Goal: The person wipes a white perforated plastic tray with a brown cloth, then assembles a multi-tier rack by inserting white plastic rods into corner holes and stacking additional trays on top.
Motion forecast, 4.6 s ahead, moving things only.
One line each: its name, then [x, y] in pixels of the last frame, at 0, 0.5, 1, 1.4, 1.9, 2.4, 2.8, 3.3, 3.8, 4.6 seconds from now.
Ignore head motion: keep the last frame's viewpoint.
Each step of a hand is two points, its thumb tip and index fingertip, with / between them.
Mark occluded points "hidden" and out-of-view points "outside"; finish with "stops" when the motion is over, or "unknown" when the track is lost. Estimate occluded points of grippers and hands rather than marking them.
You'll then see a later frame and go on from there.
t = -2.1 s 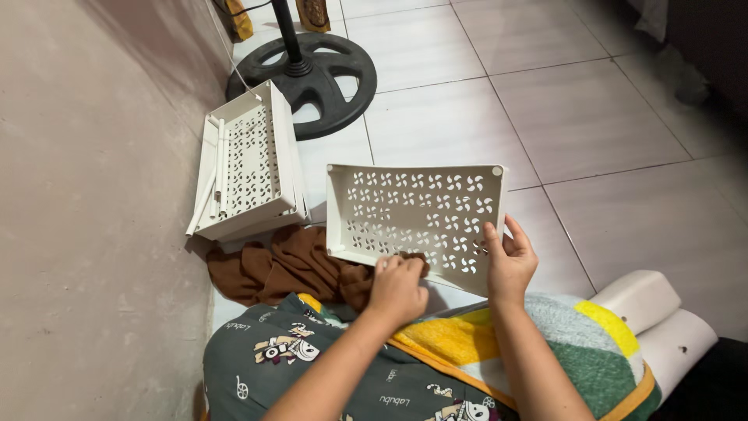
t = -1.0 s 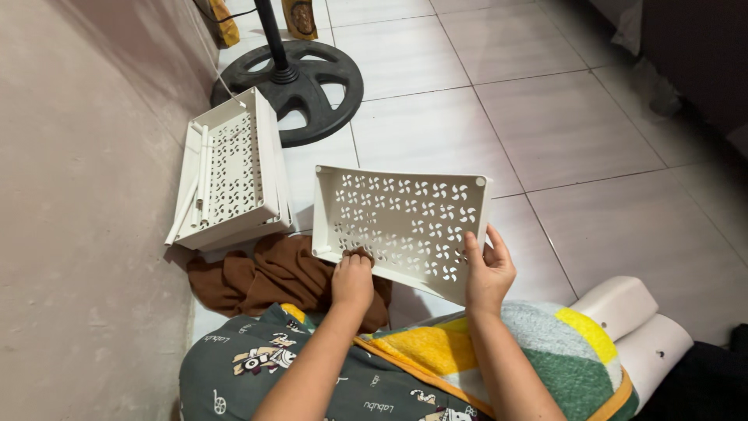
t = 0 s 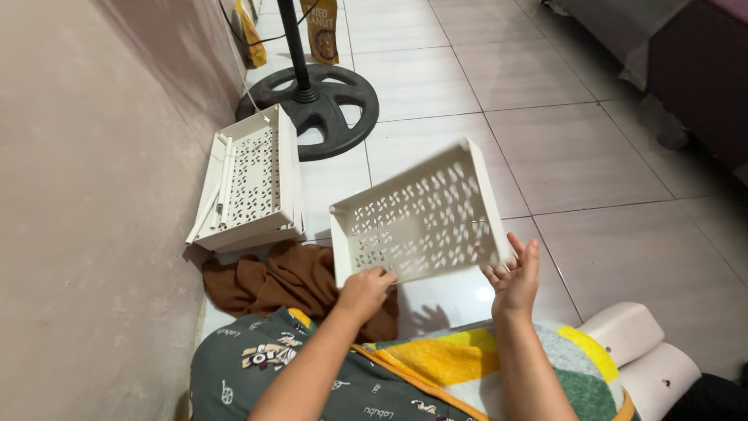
white perforated plastic tray: [418, 220] [426, 169] [406, 192] [422, 199] [460, 181] [470, 182] [439, 190] [443, 194] [433, 194] [445, 190]
brown cloth: [294, 284] [331, 304] [329, 298] [326, 294] [321, 288] [327, 284] [328, 285] [323, 286] stops
left hand: [385, 290]/[389, 283] [466, 243]/[453, 245] [450, 266]/[442, 263] [453, 313]/[447, 297] [390, 260]/[391, 256] [425, 278]/[428, 274] [413, 288]/[418, 283] [391, 272]/[393, 271] [403, 283]/[407, 281] [420, 275]/[417, 277]
right hand: [533, 245]/[509, 237] [467, 256]/[449, 255] [457, 260]/[443, 263] [445, 275]/[444, 268] [469, 272]/[463, 260] [469, 273]/[464, 263] [461, 276]/[452, 270] stops

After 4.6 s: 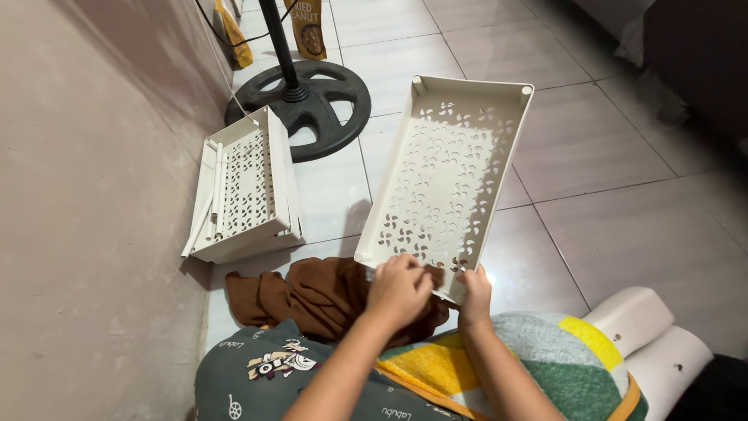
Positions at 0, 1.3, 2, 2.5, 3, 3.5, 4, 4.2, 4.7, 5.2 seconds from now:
white perforated plastic tray: [446, 185] [423, 197] [411, 213] [425, 225] [423, 226] [418, 228] [411, 229] [407, 233] [403, 246] [400, 252]
left hand: [425, 276]/[421, 278] [403, 295]/[413, 288] [424, 306]/[423, 294] [397, 281]/[397, 292] [380, 311]/[367, 290] [263, 244]/[260, 241] [449, 281]/[453, 274] [458, 309]/[462, 303] [433, 302]/[433, 306] [376, 284]/[376, 285]
right hand: [467, 271]/[458, 266] [462, 270]/[454, 264] [445, 258]/[450, 253] [472, 250]/[471, 246] [474, 258]/[477, 242] [470, 260]/[476, 238] [469, 253]/[472, 237] [475, 252]/[474, 236] [479, 255]/[474, 243] [477, 256]/[469, 248]

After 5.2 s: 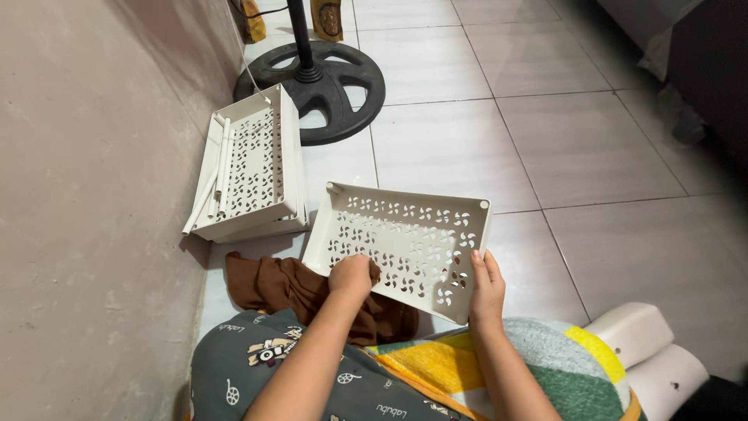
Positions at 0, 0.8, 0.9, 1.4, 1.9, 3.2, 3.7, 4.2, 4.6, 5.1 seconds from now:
white perforated plastic tray: [400, 246] [389, 247] [387, 247] [389, 246] [389, 245] [383, 253] [379, 255] stops
brown cloth: [310, 294] [316, 296] [315, 295] [316, 295] [313, 297] [314, 293] [321, 298] [328, 297] stops
left hand: [373, 276]/[373, 277] [425, 268]/[424, 260] [445, 288]/[446, 279] [433, 284]/[432, 276] [397, 276]/[393, 270] [401, 259]/[402, 255] [389, 243]/[391, 237] [432, 244]/[435, 236] [432, 231]/[434, 225] [396, 221]/[396, 219]
right hand: [477, 254]/[469, 246] [466, 256]/[460, 243] [465, 255]/[458, 244] [464, 256]/[460, 242] [466, 258]/[463, 243] [454, 260]/[461, 255] [449, 277]/[458, 256] stops

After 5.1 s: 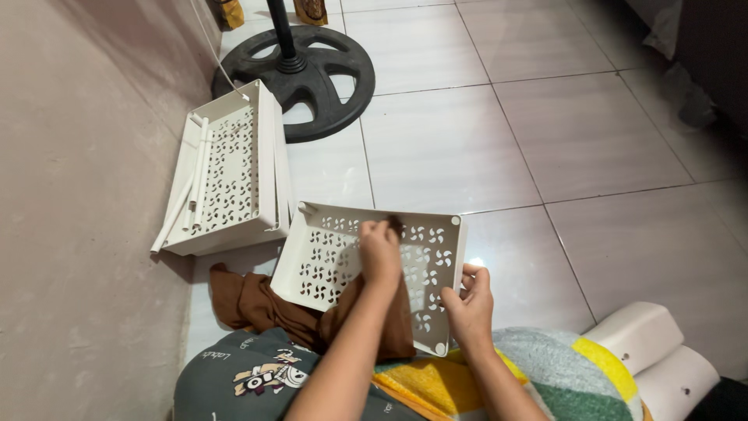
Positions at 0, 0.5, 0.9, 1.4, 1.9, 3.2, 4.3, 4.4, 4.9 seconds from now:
white perforated plastic tray: [370, 272] [373, 275] [372, 273] [375, 274] [376, 271] [383, 268] [377, 267] [379, 266] [386, 266]
brown cloth: [318, 322] [311, 322] [317, 324] [320, 327] [315, 322] [307, 316] [308, 321] [303, 318] [309, 315]
left hand: [391, 230]/[390, 227] [380, 241]/[383, 235] [432, 272]/[440, 261] [436, 285]/[439, 272] [399, 270]/[401, 264] [386, 276]/[388, 270] [397, 297]/[402, 288] [370, 286]/[376, 279] [413, 290]/[419, 282]
right hand: [446, 290]/[457, 270] [447, 289]/[459, 269] [447, 288]/[460, 268] [451, 286]/[463, 268] [451, 285]/[464, 266] [455, 273]/[469, 265] [459, 280]/[465, 258] [460, 279]/[466, 257] [461, 272]/[491, 249]

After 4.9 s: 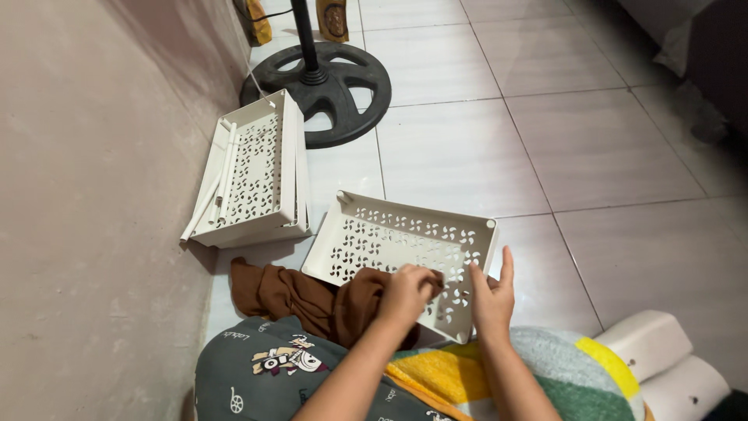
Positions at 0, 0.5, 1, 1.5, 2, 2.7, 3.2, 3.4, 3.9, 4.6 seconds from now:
white perforated plastic tray: [402, 261] [406, 263] [405, 264] [408, 264] [408, 262] [406, 260] [410, 261] [413, 262] [426, 256] [444, 237]
brown cloth: [327, 304] [319, 295] [313, 295] [315, 293] [304, 295] [306, 292] [303, 297] [309, 297] [319, 297] [321, 293]
left hand: [426, 285]/[432, 278] [392, 258]/[396, 247] [367, 249]/[369, 244] [379, 237]/[381, 218] [354, 232]/[350, 225] [351, 248]/[345, 237] [352, 287]/[343, 280] [372, 288]/[366, 285] [395, 294]/[403, 294] [374, 284]/[379, 284]
right hand: [474, 269]/[503, 249] [476, 275]/[499, 249] [476, 276]/[495, 248] [480, 273]/[499, 244] [476, 266]/[498, 239] [482, 262]/[496, 236] [487, 267]/[502, 237] [491, 267]/[507, 237] [501, 268]/[518, 237] [561, 242]/[546, 231]

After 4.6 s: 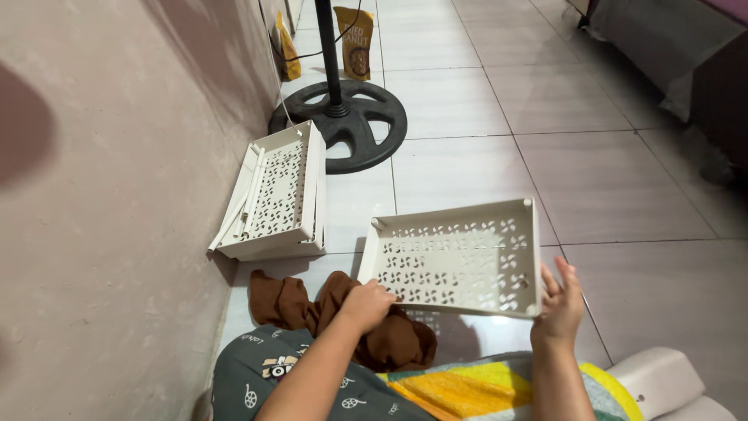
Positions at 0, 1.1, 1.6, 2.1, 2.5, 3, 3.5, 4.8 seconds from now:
white perforated plastic tray: [453, 260] [480, 242] [484, 242] [483, 242] [482, 242] [447, 240] [424, 239] [442, 260]
left hand: [385, 304]/[389, 304] [428, 333]/[432, 329] [410, 318]/[415, 312] [407, 316]/[410, 311] [430, 335]/[432, 332] [403, 324]/[409, 323] [441, 332]/[440, 323] [423, 321]/[427, 311]
right hand: [566, 267]/[553, 257] [504, 286]/[506, 276] [505, 284]/[505, 278] [503, 284]/[506, 276] [502, 282]/[507, 273] [477, 278]/[482, 257] [449, 292]/[467, 268] [502, 284]/[504, 279]

